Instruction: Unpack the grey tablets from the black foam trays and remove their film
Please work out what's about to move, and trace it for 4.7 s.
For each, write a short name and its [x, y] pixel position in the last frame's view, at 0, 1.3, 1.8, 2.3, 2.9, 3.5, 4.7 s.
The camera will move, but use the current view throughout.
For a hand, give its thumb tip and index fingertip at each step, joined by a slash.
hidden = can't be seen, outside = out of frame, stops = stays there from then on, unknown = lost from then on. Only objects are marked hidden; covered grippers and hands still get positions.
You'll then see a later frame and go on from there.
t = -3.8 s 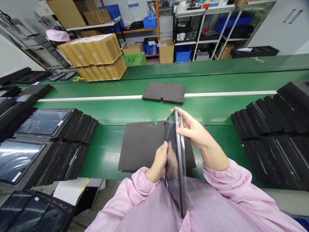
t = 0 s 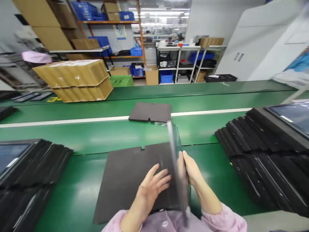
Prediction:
grey tablet: [178, 171] [161, 108] [161, 112] stops
black foam tray: [140, 180] [147, 106] [151, 113] stops
black foam tray: hidden [144, 173] [149, 179] [153, 171] stops
grey tablet: hidden [129, 184] [131, 185] [136, 175] stops
clear protective film: hidden [129, 184] [131, 188] [139, 180] [118, 172] [139, 179] [133, 176]
left hand: [140, 187]/[158, 167] [99, 193]/[97, 196] [115, 194]/[111, 195] [124, 224]/[125, 212] [104, 186]/[105, 188] [119, 216]/[124, 209] [165, 188]/[164, 174]
right hand: [178, 155]/[174, 160] [166, 109]/[168, 110] [164, 119]/[167, 115] [160, 169]/[158, 165] [160, 168]/[158, 164] [142, 160]/[144, 162] [177, 147]/[175, 143]

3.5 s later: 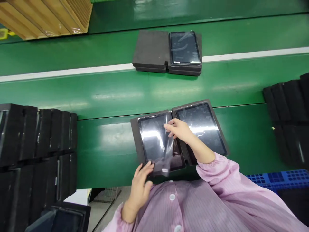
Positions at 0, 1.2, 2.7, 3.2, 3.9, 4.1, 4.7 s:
grey tablet: [160, 143] [160, 143] [160, 143] [160, 143] [166, 152] [168, 156] [181, 175]
grey tablet: [200, 132] [200, 132] [200, 132] [201, 132] [161, 149] [161, 151] [179, 172]
clear protective film: [162, 143] [154, 140] [154, 140] [154, 140] hidden hidden hidden
clear protective film: [200, 132] [200, 132] [194, 94] [198, 130] [161, 145] [161, 147] hidden
left hand: [152, 180]/[154, 172] [193, 152]/[191, 138] [173, 123]/[179, 111] [186, 161]/[198, 156] [146, 155]/[140, 145] [143, 155]/[139, 147] [163, 197]/[153, 168]
right hand: [164, 124]/[166, 126] [209, 108]/[206, 102] [213, 96]/[211, 103] [207, 125]/[213, 123] [170, 138]/[177, 138] [166, 137]/[168, 136] [202, 171]/[201, 152]

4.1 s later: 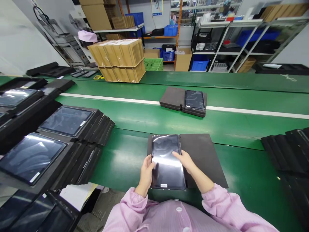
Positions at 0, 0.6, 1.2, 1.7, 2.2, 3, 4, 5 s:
grey tablet: [171, 157] [178, 160] [178, 161] [176, 153] [176, 159] [176, 161] [178, 163] [183, 170]
grey tablet: [168, 161] [177, 156] [176, 158] [174, 149] [175, 156] [175, 159] [177, 160] [181, 165]
left hand: [154, 160]/[152, 155] [167, 166]/[164, 152] [162, 166]/[163, 154] [161, 158]/[161, 152] [164, 165]/[165, 155] [164, 168]/[164, 155] [165, 170]/[165, 156] [166, 174]/[165, 159]
right hand: [173, 151]/[175, 152] [192, 161]/[193, 153] [192, 160]/[192, 152] [189, 152]/[194, 142] [189, 158]/[181, 162] [190, 159]/[182, 163] [187, 163]/[181, 166] [198, 163]/[189, 157]

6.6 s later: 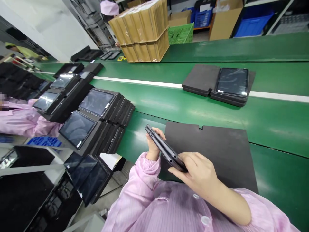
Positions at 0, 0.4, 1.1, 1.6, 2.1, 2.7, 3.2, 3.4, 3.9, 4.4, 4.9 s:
grey tablet: [164, 151] [166, 151] [199, 171] [197, 163] [197, 162] [197, 162] [198, 160] [198, 162] [198, 163] [196, 162] [202, 157]
grey tablet: [167, 147] [169, 147] [204, 171] [201, 164] [201, 163] [202, 163] [202, 161] [202, 163] [202, 163] [200, 163] [208, 158]
right hand: [170, 168]/[177, 163] [173, 168]/[178, 161] [195, 144]/[199, 130] [196, 131]/[194, 125] [196, 131]/[194, 125] [196, 138]/[194, 123] [197, 143]/[195, 122] [197, 139]/[195, 123] [197, 131]/[196, 124] [198, 140]/[203, 123] [215, 157]/[208, 135]

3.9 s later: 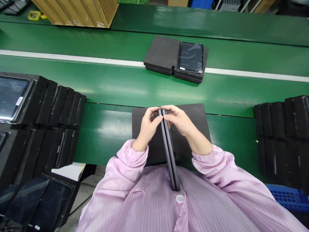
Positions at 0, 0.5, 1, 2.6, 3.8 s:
grey tablet: [167, 150] [165, 146] [166, 139] [184, 126] [185, 150]
grey tablet: [171, 150] [170, 149] [174, 146] [179, 128] [201, 183]
left hand: [162, 117]/[159, 111] [160, 133]/[157, 119] [164, 152]/[163, 132] [179, 140]/[172, 123] unknown
right hand: [163, 118]/[161, 110] [164, 128]/[168, 108] [180, 144]/[172, 121] [181, 140]/[177, 122] [207, 210]/[189, 146]

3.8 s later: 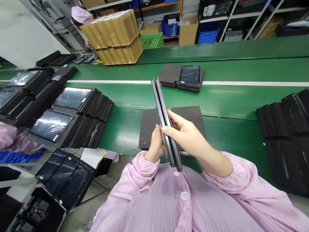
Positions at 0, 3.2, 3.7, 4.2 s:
grey tablet: [169, 124] [180, 130] stops
grey tablet: [163, 124] outside [18, 206] [80, 160]
clear protective film: hidden hidden [16, 209] [78, 162]
right hand: [159, 128]/[161, 109] outside [67, 224]/outside [98, 188]/[91, 199]

